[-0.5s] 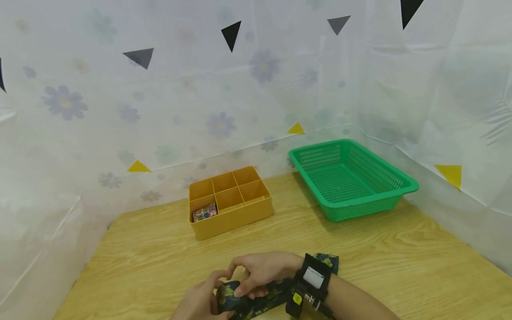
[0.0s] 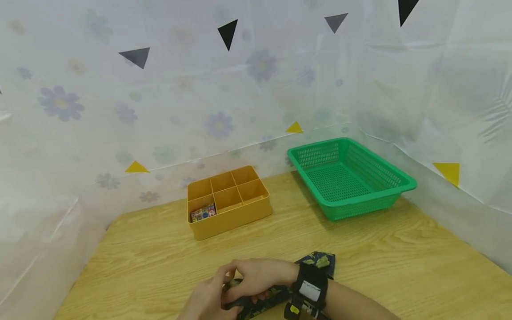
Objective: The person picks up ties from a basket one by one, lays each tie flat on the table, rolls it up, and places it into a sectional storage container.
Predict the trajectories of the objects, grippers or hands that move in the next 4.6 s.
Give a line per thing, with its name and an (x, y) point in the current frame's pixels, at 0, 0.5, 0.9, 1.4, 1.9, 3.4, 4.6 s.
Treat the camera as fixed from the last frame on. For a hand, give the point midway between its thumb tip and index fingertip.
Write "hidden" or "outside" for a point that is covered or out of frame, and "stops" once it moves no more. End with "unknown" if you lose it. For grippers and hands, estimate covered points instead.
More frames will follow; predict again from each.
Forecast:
navy tie with green floral pattern: (260, 302) (242, 305) (240, 303) stops
left hand: (240, 287) (235, 298) (232, 297) (232, 294) (238, 292) (234, 290) (231, 293)
right hand: (223, 291) (231, 290) (235, 288) (232, 288) (228, 291) (227, 287) (234, 283)

